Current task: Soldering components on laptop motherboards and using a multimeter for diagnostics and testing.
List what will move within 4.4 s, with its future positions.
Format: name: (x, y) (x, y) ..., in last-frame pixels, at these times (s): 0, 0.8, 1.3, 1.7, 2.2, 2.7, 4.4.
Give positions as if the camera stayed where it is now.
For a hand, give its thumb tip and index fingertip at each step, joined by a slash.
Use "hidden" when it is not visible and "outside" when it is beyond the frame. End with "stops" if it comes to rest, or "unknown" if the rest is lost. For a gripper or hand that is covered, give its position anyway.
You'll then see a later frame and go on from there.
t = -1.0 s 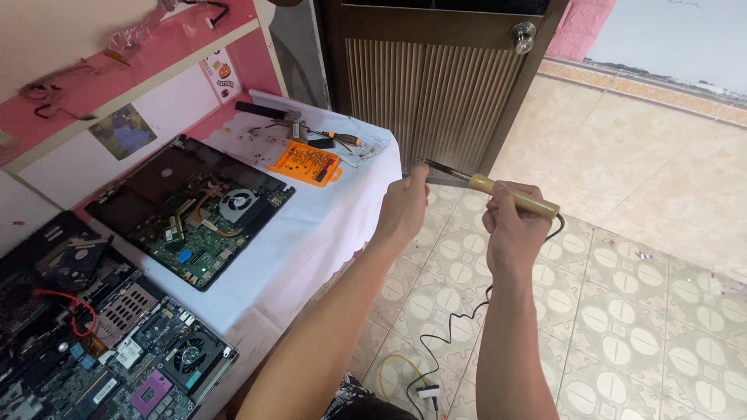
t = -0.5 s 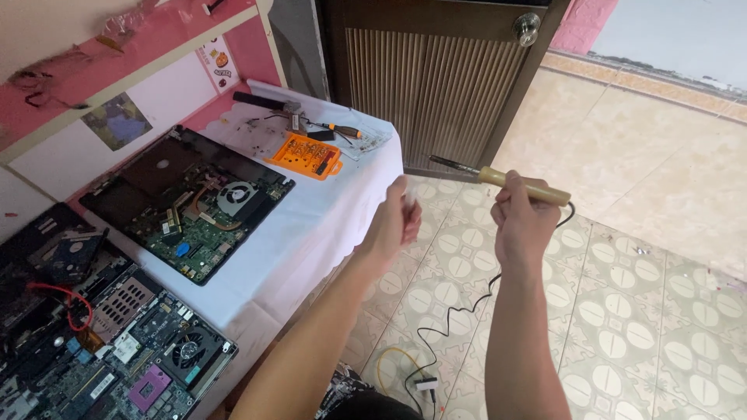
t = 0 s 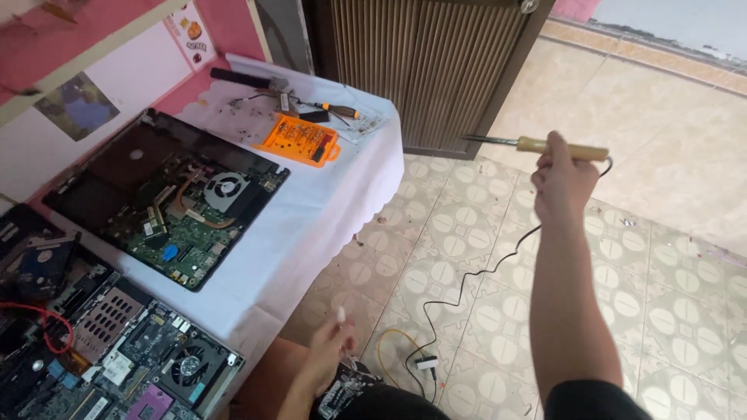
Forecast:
wooden-handled soldering iron: (537, 146) (502, 90) (502, 85) (502, 85) (513, 72) (508, 91) hidden
small white tube: (341, 316) (312, 314) (309, 313) (312, 315) (310, 314) (312, 314) (170, 398)
left hand: (351, 327)/(358, 326) (321, 324)/(329, 316) (319, 323)/(326, 318) (322, 323)/(326, 319) (320, 324)/(325, 318) (323, 325)/(327, 317) (163, 417)/(194, 392)
right hand: (552, 134)/(549, 154) (516, 71)/(512, 95) (517, 64)/(512, 90) (515, 65)/(512, 93) (535, 52)/(525, 77) (524, 74)/(517, 97) (447, 136)/(448, 139)

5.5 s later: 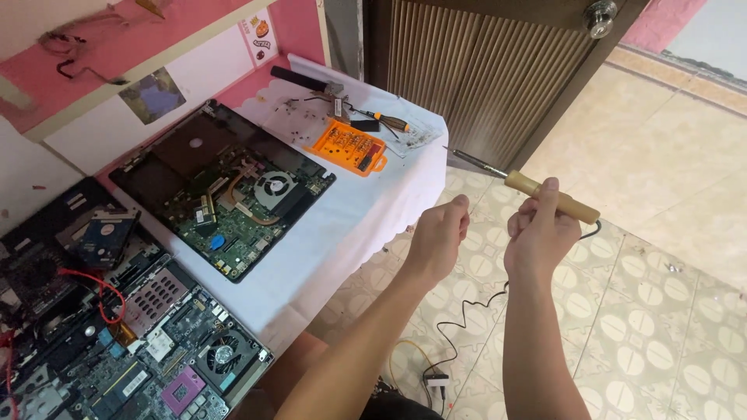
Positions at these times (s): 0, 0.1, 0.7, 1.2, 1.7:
left hand: (465, 201)/(461, 232) (462, 200)/(459, 229) (456, 207)/(458, 235) (466, 225)/(470, 255) (449, 223)/(455, 251)

